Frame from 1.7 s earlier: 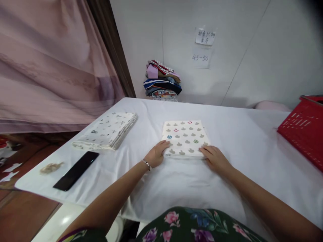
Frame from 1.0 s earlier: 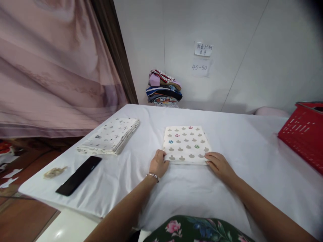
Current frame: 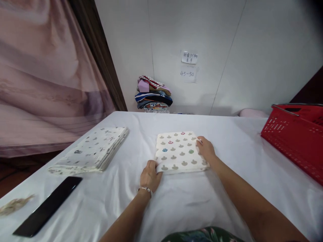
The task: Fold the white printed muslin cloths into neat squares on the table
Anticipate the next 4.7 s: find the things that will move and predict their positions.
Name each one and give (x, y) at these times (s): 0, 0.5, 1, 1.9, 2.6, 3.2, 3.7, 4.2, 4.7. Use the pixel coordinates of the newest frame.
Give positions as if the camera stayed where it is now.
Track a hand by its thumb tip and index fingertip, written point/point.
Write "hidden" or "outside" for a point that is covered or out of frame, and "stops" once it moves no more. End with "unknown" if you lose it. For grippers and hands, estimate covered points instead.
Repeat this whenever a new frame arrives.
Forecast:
left hand: (158, 170)/(157, 168) (159, 170)/(158, 161) (159, 170)/(158, 160) (159, 172)/(159, 160) (190, 157)/(183, 146) (206, 162)/(202, 153) (200, 163)/(199, 158) (177, 144)/(171, 138) (184, 149)/(177, 142)
right hand: (197, 142)/(196, 139) (200, 143)/(199, 140) (197, 140)/(198, 139) (199, 141)/(200, 142) (200, 142)/(200, 143) (178, 145)/(177, 135) (181, 143)/(182, 136) (185, 140)/(190, 134) (187, 139)/(191, 133)

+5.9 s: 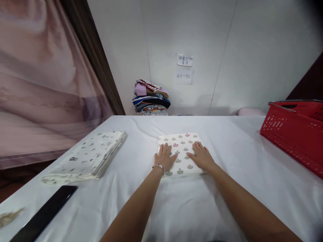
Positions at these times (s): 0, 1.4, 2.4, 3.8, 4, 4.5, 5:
white mushroom-print muslin cloth: (181, 153) (180, 157) (179, 157) (181, 165) (181, 164) (182, 163) (168, 157)
left hand: (177, 154)/(171, 146) (164, 157)/(155, 153) (161, 154)/(149, 145) (164, 184)/(165, 188) (160, 166)/(158, 163) (164, 164)/(154, 158) (151, 158)/(141, 152)
right hand: (188, 153)/(193, 144) (186, 144)/(186, 136) (188, 152)/(192, 149) (188, 196)/(179, 189) (187, 196)/(180, 188) (197, 156)/(199, 150) (182, 152)/(188, 143)

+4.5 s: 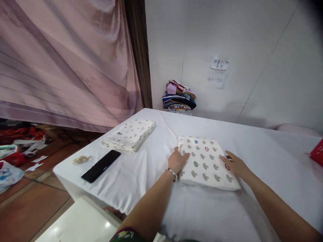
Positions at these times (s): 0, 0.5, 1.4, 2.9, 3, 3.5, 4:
white mushroom-print muslin cloth: (204, 159) (191, 150) stops
left hand: (188, 154)/(178, 148) (176, 146)/(168, 140) (209, 174)/(211, 157) (209, 165)/(204, 167) (209, 165)/(205, 167) (207, 164)/(205, 165) (207, 164)/(204, 168)
right hand: (221, 157)/(224, 152) (206, 149)/(212, 143) (218, 157)/(216, 154) (216, 168)/(212, 161) (216, 165)/(213, 163) (211, 165)/(214, 172) (212, 162)/(216, 168)

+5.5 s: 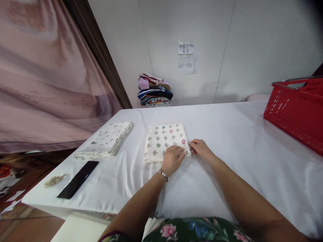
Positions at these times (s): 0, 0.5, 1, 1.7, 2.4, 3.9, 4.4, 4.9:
left hand: (185, 152)/(185, 150) (184, 142)/(184, 145) (182, 139)/(181, 141) (182, 137)/(183, 132) (187, 138)/(183, 131) (167, 153)/(166, 145) (147, 153)/(145, 150) (152, 153)/(147, 146)
right hand: (189, 143)/(190, 147) (187, 146)/(189, 148) (188, 143)/(187, 145) (185, 135)/(183, 136) (184, 131)/(183, 133) (173, 142)/(173, 135) (180, 162)/(174, 152) (190, 160)/(181, 153)

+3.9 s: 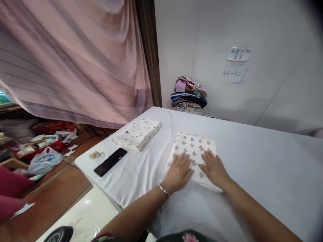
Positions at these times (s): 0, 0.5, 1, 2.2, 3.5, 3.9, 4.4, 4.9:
white mushroom-print muslin cloth: (194, 157) (195, 156) (195, 159) (196, 159) (209, 167) (220, 178) (221, 178) (219, 175)
left hand: (194, 173)/(194, 163) (171, 162)/(169, 157) (177, 165)/(173, 154) (193, 148)/(187, 139) (198, 178)/(196, 175) (217, 187)/(218, 189) (203, 162)/(199, 152) (207, 154)/(202, 152)
right hand: (202, 161)/(202, 151) (206, 189)/(200, 173) (218, 192)/(209, 178) (198, 146)/(202, 139) (242, 173)/(242, 159) (249, 179)/(246, 168) (234, 179)/(234, 170) (239, 169)/(235, 155)

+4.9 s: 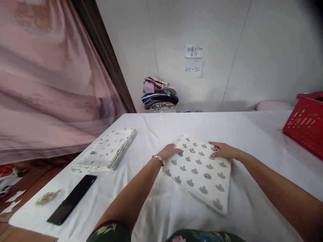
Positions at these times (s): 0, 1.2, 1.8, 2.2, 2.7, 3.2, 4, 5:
white mushroom-print muslin cloth: (199, 167) (182, 150) stops
left hand: (184, 151)/(180, 149) (161, 152)/(163, 146) (164, 173)/(162, 162) (163, 170)/(163, 159) stops
right hand: (213, 155)/(208, 143) (205, 165)/(192, 160) (208, 172)/(197, 163) (214, 158)/(212, 159) (208, 155)/(215, 158) (210, 160)/(216, 164) (210, 165)/(214, 165) (206, 159)/(210, 159)

